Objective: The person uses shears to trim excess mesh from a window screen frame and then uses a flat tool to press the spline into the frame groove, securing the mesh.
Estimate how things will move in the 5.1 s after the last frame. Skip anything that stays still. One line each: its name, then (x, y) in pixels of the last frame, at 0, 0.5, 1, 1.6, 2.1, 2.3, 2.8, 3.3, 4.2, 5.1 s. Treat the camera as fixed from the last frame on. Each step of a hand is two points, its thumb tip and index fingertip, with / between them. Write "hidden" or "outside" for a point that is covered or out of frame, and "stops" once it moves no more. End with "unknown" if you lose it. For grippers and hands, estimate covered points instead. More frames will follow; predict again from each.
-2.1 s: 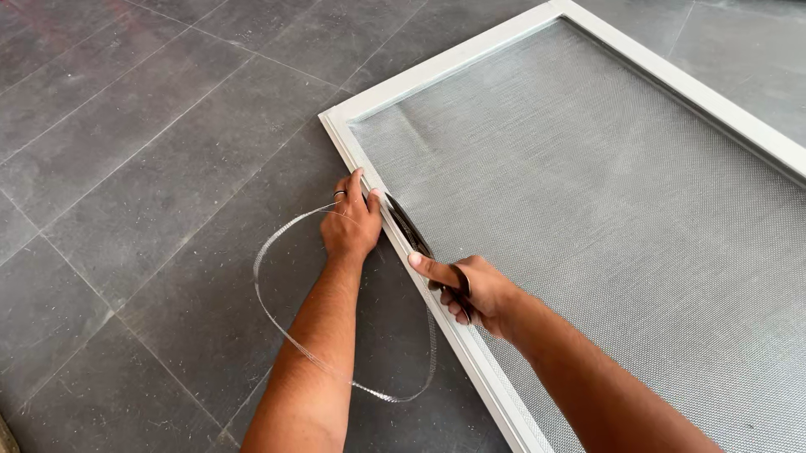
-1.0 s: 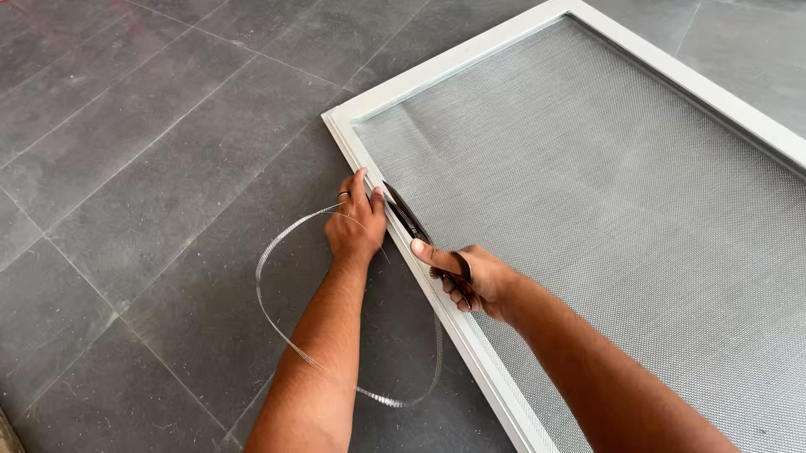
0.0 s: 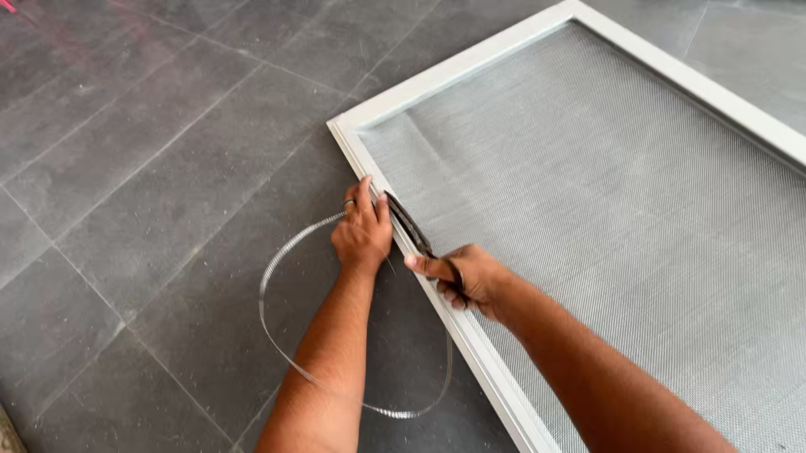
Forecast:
large metal shears: (424, 245) (415, 227) (401, 211) (393, 195) (391, 199) (389, 190) (389, 183) (388, 188) (380, 179) (369, 160)
long thin strip of mesh: (264, 325) (241, 349) (238, 347) (237, 339) (230, 345) (230, 339) (299, 303) (315, 297) (305, 305) (301, 311)
left hand: (383, 197)/(365, 177) (381, 197)/(364, 176) (383, 205)/(361, 176) (381, 205)/(359, 173) (380, 201)/(363, 177) (372, 198)/(366, 184) (369, 195)/(364, 190) stops
right hand: (406, 261)/(434, 286) (397, 232)/(427, 264) (386, 210)/(412, 246) (379, 192)/(404, 231) (379, 201)/(398, 235) (378, 191)/(397, 228) (378, 184)/(397, 219) (373, 189)/(395, 222) (365, 180)/(388, 214) (353, 149)/(372, 193)

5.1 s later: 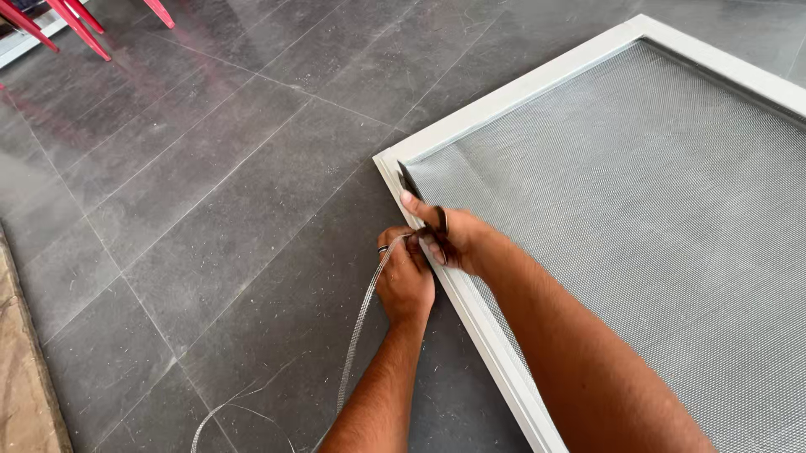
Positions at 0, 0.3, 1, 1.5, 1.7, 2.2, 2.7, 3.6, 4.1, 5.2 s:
large metal shears: (421, 205) (421, 205) (407, 186) (406, 183) (405, 188) (405, 189) (402, 186) (396, 187) (385, 191) (380, 194)
long thin strip of mesh: (348, 365) (343, 362) (333, 360) (326, 360) (325, 360) (320, 359) (322, 354) (270, 346) (272, 344) (276, 353)
left hand: (414, 239)/(409, 234) (413, 237)/(407, 234) (406, 237)/(402, 237) (404, 237)/(402, 239) (403, 238)/(400, 239) (402, 238)/(398, 236) (402, 238)/(399, 236) (361, 243)/(369, 241) (365, 244)/(372, 239) (366, 251)/(370, 246)
right hand: (404, 195)/(423, 239) (399, 203)/(426, 235) (398, 183)/(422, 221) (401, 180)/(419, 224) (398, 190)/(418, 225) (400, 195)/(420, 229) (398, 187)/(412, 226) (397, 184)/(402, 221) (388, 191)/(394, 229) (382, 192)/(391, 223)

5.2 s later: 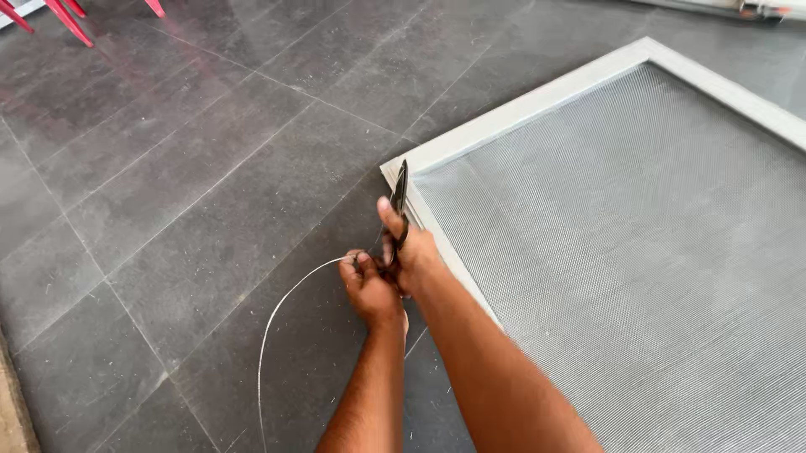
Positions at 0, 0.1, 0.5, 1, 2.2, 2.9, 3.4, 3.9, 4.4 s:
large metal shears: (398, 209) (396, 210) outside hidden hidden hidden hidden hidden hidden
white-framed mesh window screen: (642, 287) (642, 287) (642, 287) (642, 287) outside outside outside outside outside
long thin strip of mesh: (261, 359) (258, 358) (238, 349) outside hidden hidden hidden hidden hidden
left hand: (358, 255)/(361, 250) (361, 257)/(363, 250) (360, 255)/(365, 253) (220, 407)/(224, 388) outside outside outside outside outside
right hand: (380, 198)/(386, 229) (377, 204)/(386, 236) outside unknown

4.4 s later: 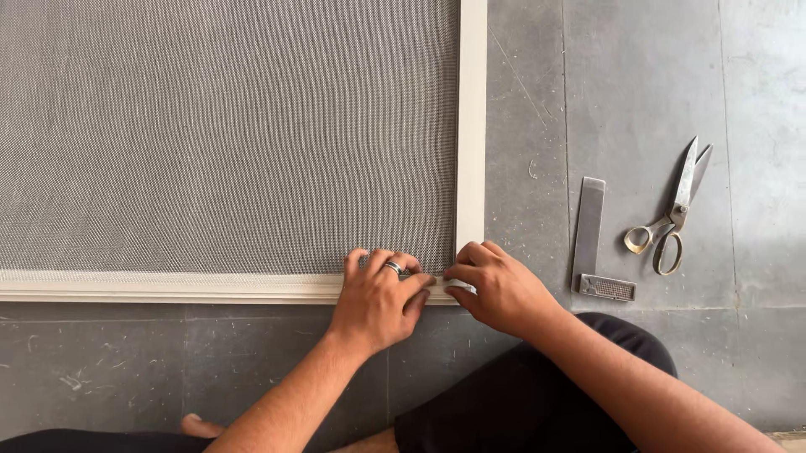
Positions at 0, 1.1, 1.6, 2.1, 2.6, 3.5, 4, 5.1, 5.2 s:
L-shaped metal try square: (587, 239) (587, 239) (587, 239) (587, 239) (587, 239) (631, 196) (455, 240) (408, 267) (404, 274)
left hand: (424, 292)/(428, 279) (386, 294)/(386, 284) (383, 297)/(381, 282) (362, 296)/(362, 294) (368, 321)/(369, 293) (419, 307)/(414, 299) (416, 303)/(408, 291) (372, 281)/(369, 255) (372, 281)/(369, 255)
right hand: (451, 291)/(448, 277) (411, 296)/(412, 284) (406, 292)/(410, 285) (387, 301)/(392, 292) (446, 285)/(448, 275) (643, 202)/(639, 187) (462, 218)/(467, 206) (406, 256)/(428, 242) (406, 266)/(411, 239)

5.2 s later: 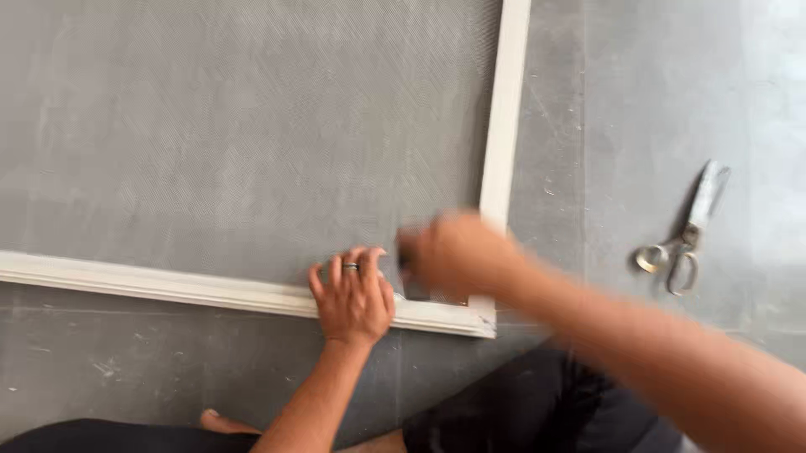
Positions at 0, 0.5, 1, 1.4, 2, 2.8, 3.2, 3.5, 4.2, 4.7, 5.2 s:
L-shaped metal try square: (409, 260) (488, 304) (510, 228) (541, 211) (525, 226) (541, 230) (516, 319) (439, 322) (471, 325) (467, 302) (473, 296)
left hand: (378, 273)/(377, 248) (379, 274)/(374, 250) (410, 279)/(399, 258) (451, 326)/(455, 290) (440, 331)/(446, 293) (459, 324)/(450, 281) (423, 239)/(402, 210) (369, 257)/(366, 258) (400, 261)/(396, 262) (400, 247)/(396, 249) (401, 243)/(397, 246)
right hand: (411, 258)/(418, 233) (438, 271)/(446, 246) (518, 205)/(520, 200) (527, 196)/(534, 192) (502, 195)/(511, 189) (514, 198)/(520, 191) (451, 300)/(427, 239) (504, 224)/(522, 214) (480, 239)/(508, 222) (477, 231)/(505, 220) (477, 228)/(504, 217)

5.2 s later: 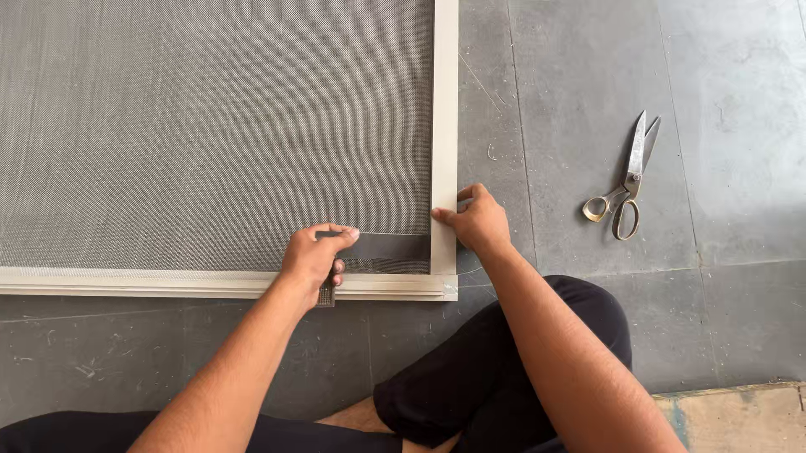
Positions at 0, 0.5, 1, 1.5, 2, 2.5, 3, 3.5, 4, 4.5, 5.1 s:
L-shaped metal try square: (370, 245) (379, 243) (377, 247) (347, 197) (490, 126) (458, 140) (438, 194) (384, 225) (340, 267) (392, 251) (364, 239)
left hand: (358, 233)/(357, 237) (364, 234)/(363, 236) (367, 233)/(367, 236) (299, 206)/(337, 196) (414, 300)/(410, 253) (400, 314)/(405, 280) (332, 280)/(323, 270) (336, 280)/(330, 273) (333, 280)/(330, 273) (333, 282)/(329, 269) (299, 265)/(293, 243)
right hand: (435, 214)/(462, 201) (437, 214)/(465, 201) (437, 214)/(466, 202) (428, 204)/(442, 182) (522, 148)/(517, 142) (491, 155)/(486, 153) (455, 181)/(467, 186) (383, 214)/(398, 197) (343, 256)/(350, 227) (372, 264)/(381, 239) (372, 230)/(382, 217)

